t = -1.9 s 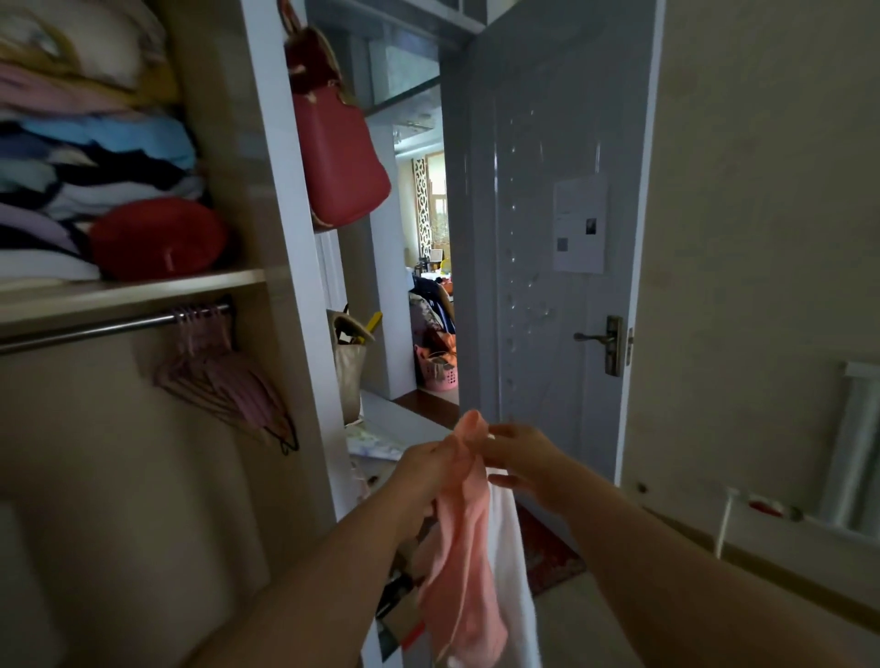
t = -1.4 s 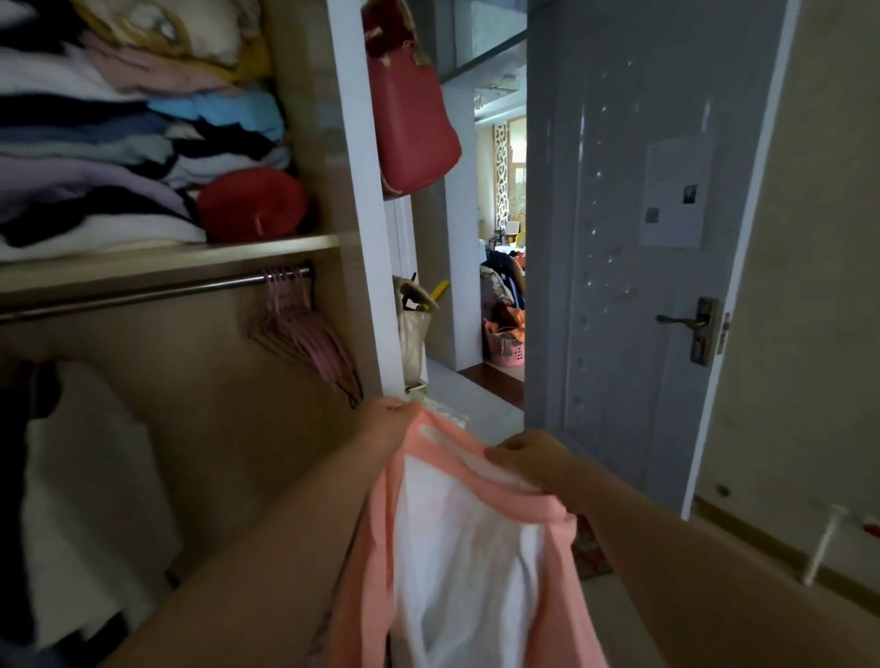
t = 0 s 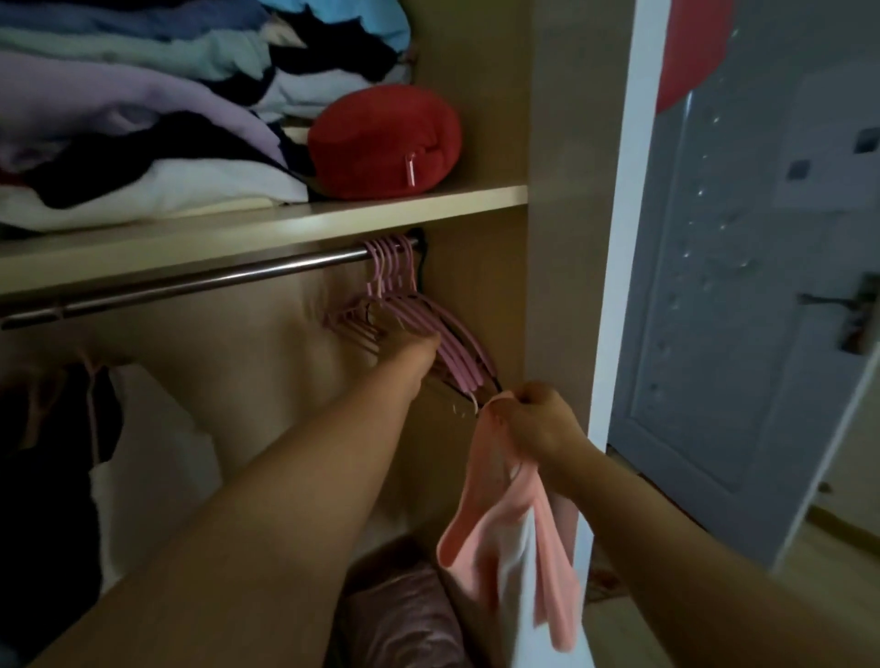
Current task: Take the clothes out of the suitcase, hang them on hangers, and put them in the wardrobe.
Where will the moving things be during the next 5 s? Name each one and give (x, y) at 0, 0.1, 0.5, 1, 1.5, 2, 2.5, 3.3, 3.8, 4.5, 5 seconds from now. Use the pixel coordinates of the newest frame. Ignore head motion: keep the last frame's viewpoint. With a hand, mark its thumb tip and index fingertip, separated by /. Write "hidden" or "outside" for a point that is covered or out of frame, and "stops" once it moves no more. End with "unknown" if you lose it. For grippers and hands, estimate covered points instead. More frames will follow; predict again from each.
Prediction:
white T-shirt with pink sleeves: (516, 544) (505, 538) (494, 537) (567, 651) outside outside outside outside outside outside outside
pink plastic hanger: (399, 320) (403, 317) (404, 309) (452, 394) (607, 523) (710, 629) (763, 622) outside outside outside outside
left hand: (441, 327)/(422, 335) (442, 324)/(423, 331) (445, 316)/(443, 327) (531, 429)/(524, 437) (710, 558)/(716, 572) (647, 590)/(623, 602) (699, 567)/(719, 592) outside/(867, 650) outside outside (631, 654)/(649, 665)
right hand: (500, 398)/(493, 407) (507, 397)/(499, 405) (514, 406)/(507, 408) (587, 483)/(574, 495) (746, 630)/(754, 629) outside outside outside outside outside outside

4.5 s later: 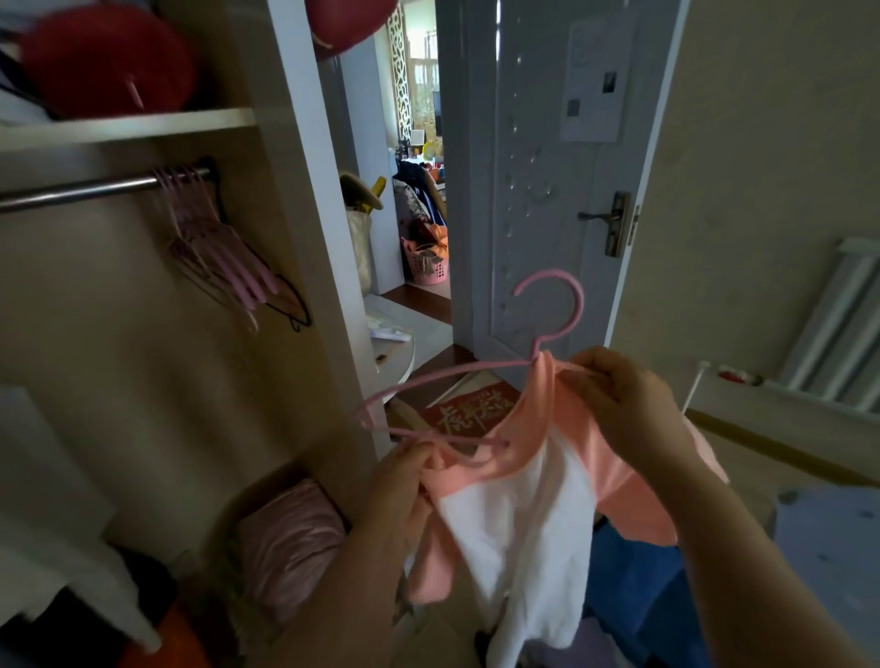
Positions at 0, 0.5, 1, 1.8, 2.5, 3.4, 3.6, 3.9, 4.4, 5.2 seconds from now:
white T-shirt with pink sleeves: (536, 503) (502, 530) (489, 521) (490, 511) (483, 512) (246, 503) (182, 480) (77, 451) (14, 433) outside
pink plastic hanger: (529, 369) (536, 400) (534, 400) (468, 383) (467, 383) (92, 361) outside outside outside outside
left hand: (443, 450)/(449, 451) (374, 453)/(385, 457) (353, 441)/(351, 444) (401, 391)/(409, 395) (363, 401)/(367, 400) (51, 398)/(76, 398) outside outside outside (145, 358)/(158, 359)
right hand: (566, 373)/(567, 378) (571, 411)/(569, 417) (569, 417)/(562, 417) (584, 396)/(565, 393) (510, 387)/(504, 396) (182, 405)/(161, 400) (89, 375)/(77, 370) outside outside (192, 388)/(192, 383)

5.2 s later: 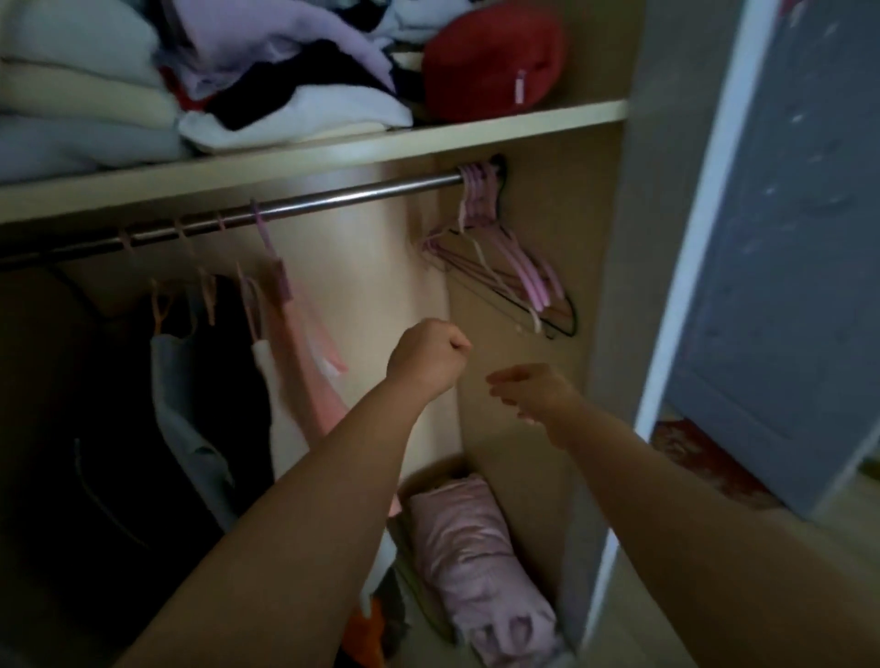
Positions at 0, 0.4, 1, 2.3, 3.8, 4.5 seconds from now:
left hand: (466, 353)/(474, 355) (700, 505)/(695, 514) (875, 663)/outside outside outside (878, 454)/(871, 463)
right hand: (493, 389)/(487, 382) (767, 541)/(762, 537) outside outside outside outside

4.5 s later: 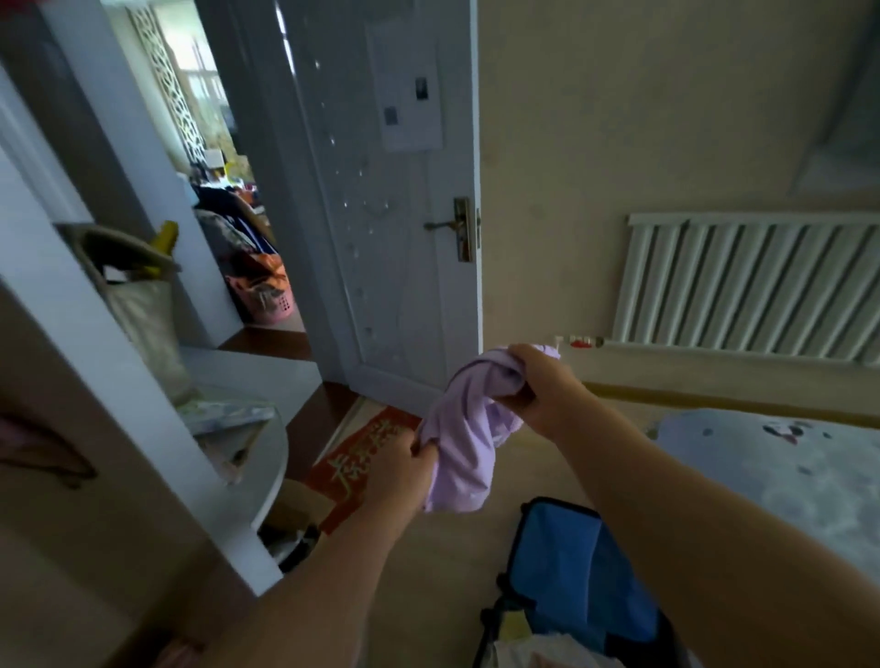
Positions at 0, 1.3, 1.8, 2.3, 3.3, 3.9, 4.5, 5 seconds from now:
lavender T-shirt: (470, 430) (387, 482) (334, 570) outside (129, 641) (161, 635) (158, 662) outside
left hand: (430, 441)/(432, 448) (288, 376)/(297, 398) (40, 482)/(76, 480) outside outside outside outside (10, 555)/outside
right hand: (503, 351)/(497, 349) (400, 379)/(380, 394) (377, 436)/(393, 429) (140, 537)/(122, 562) (23, 495)/(39, 503) (45, 513)/(56, 521) (52, 513)/(57, 527) (142, 560)/(141, 595)

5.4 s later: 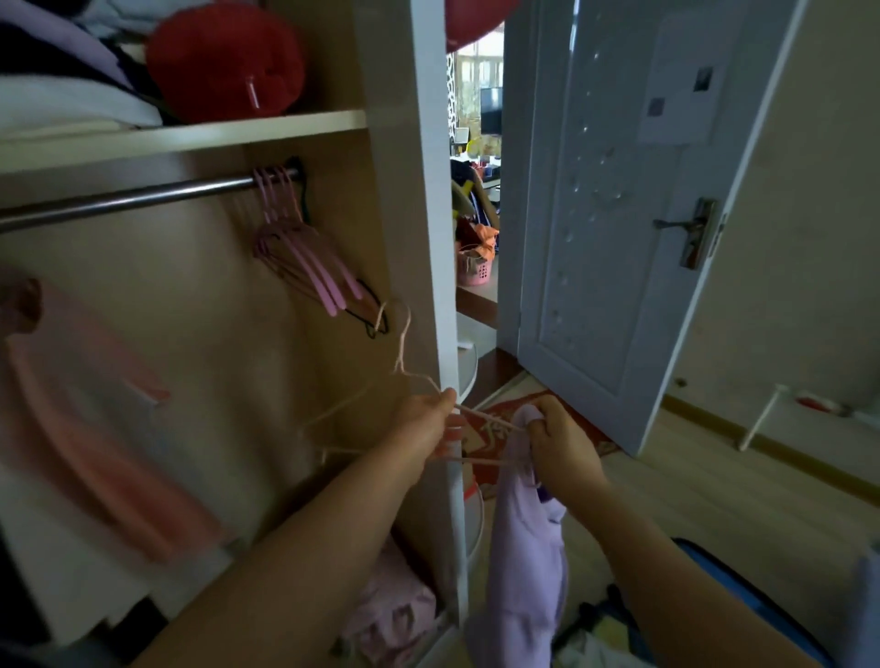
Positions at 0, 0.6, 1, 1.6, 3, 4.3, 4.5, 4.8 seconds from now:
lavender T-shirt: (527, 551) (629, 557) (681, 584) (739, 570) (683, 519) (720, 566) (704, 558) (694, 550)
thin peach wire hanger: (410, 393) (500, 448) (547, 425) (619, 455) (698, 388) (667, 389) (644, 385) (665, 401)
left hand: (454, 389)/(463, 407) (469, 412)/(483, 435) (539, 383)/(546, 399) (617, 439)/(622, 461) (525, 439)/(535, 432) (586, 420)/(591, 436) (567, 410)/(572, 427) (591, 424)/(592, 441)
right hand: (529, 408)/(521, 424) (645, 427)/(639, 434) (697, 416)/(688, 421) (644, 439)/(641, 442) (737, 404)/(744, 428) (676, 399)/(676, 383) (701, 397)/(700, 416) (675, 396)/(665, 416)

